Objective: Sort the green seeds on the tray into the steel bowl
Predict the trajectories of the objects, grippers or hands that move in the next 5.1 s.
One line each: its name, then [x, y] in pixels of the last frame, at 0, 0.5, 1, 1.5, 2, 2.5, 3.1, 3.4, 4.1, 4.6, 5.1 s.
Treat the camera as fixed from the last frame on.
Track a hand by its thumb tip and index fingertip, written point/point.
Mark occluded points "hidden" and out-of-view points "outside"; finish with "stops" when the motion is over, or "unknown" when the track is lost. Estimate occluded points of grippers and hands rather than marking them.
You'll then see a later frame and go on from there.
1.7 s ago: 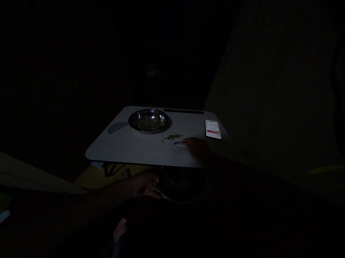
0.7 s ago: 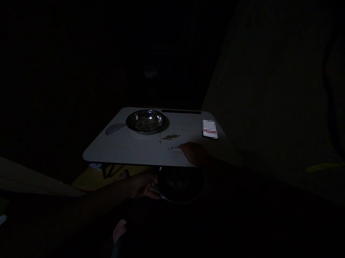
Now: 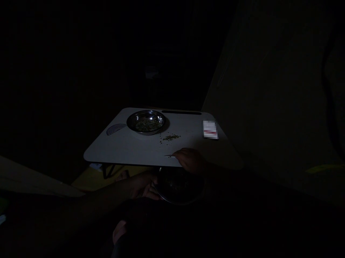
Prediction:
small clear plastic scraper: [170, 156] [168, 166] [173, 145] [174, 146] [175, 146] [174, 146] [174, 146] [173, 149] [170, 161] [169, 162] [171, 147]
right hand: [179, 159]/[172, 157] [177, 170]/[170, 167] [180, 147]/[175, 144] [181, 149]/[177, 146] [181, 148]/[177, 145] [182, 149]/[177, 146] [180, 149]/[175, 146] [180, 151]/[174, 148] [179, 166]/[171, 164] [177, 167]/[170, 165] [178, 150]/[173, 147]

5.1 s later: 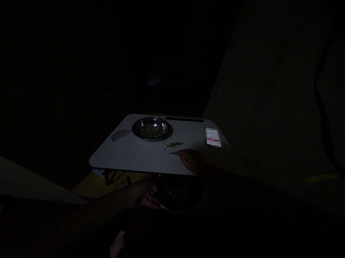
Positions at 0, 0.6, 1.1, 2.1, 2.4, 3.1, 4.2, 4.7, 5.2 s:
deep steel bowl: [181, 193] [178, 193] [178, 194] [178, 194] [178, 193] [177, 193] [174, 193] [175, 193] [170, 191]
small clear plastic scraper: [175, 154] [173, 150] [170, 152] [172, 150] [173, 149] [172, 153] [164, 175] [174, 154] [166, 154]
left hand: [158, 191]/[162, 193] [155, 191]/[161, 193] [155, 192]/[160, 193] [155, 191]/[160, 193] [155, 192]/[160, 192] [155, 190]/[158, 192] [155, 189]/[158, 191] [153, 190]/[156, 191] [149, 190]/[151, 191]
right hand: [181, 158]/[176, 155] [179, 152]/[173, 150] [176, 156]/[172, 152] [178, 154]/[173, 151] [179, 153]/[174, 150] [178, 155]/[173, 153] [173, 182]/[167, 179] [180, 158]/[175, 155] [172, 158]/[167, 155]

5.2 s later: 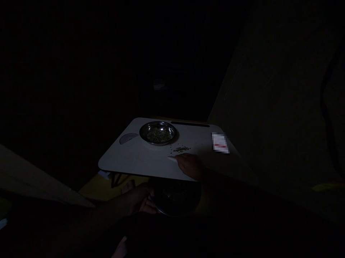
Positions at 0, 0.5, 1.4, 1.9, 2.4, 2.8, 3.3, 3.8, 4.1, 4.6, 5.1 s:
deep steel bowl: [177, 196] [178, 195] [180, 196] [180, 195] [179, 195] [179, 194] [185, 196] [187, 199] stops
small clear plastic scraper: [172, 158] [176, 155] [176, 154] [173, 158] [169, 173] [171, 179] [185, 156] [186, 152] [185, 153] [186, 151] [190, 149]
left hand: [156, 194]/[158, 195] [157, 194]/[159, 194] [158, 193]/[161, 194] [158, 193]/[161, 194] [158, 194]/[162, 194] [159, 194]/[163, 193] [163, 194]/[166, 194] [164, 194]/[169, 196] stops
right hand: [179, 162]/[174, 159] [183, 159]/[179, 156] [183, 158]/[177, 155] [180, 162]/[175, 159] [178, 179]/[171, 176] [180, 185]/[173, 181] [192, 160]/[188, 156] [193, 157]/[188, 153] [192, 158]/[188, 154] [191, 155]/[187, 152] [196, 153]/[192, 149]

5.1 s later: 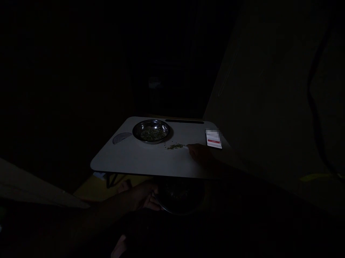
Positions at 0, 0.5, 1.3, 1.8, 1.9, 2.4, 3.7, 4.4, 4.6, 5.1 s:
small clear plastic scraper: [184, 146] [182, 147] [181, 151] stops
right hand: [190, 150]/[187, 146] [186, 151]/[183, 147] [188, 155]/[183, 152] [187, 156]/[182, 153] [187, 156]/[183, 153] [188, 156]/[184, 152] [188, 154]/[184, 150] [188, 155]/[183, 152] stops

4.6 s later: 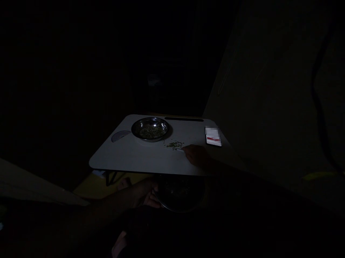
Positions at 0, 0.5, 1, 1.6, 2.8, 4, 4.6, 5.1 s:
small clear plastic scraper: [180, 150] [180, 151] [179, 152] [180, 154] [177, 160] [180, 158] [179, 155] [181, 150]
right hand: [187, 153]/[182, 150] [187, 154]/[182, 151] [186, 156]/[180, 152] [187, 157]/[181, 154] [184, 165]/[178, 161] [187, 165]/[181, 159] [186, 159]/[181, 155] [186, 155]/[182, 150]

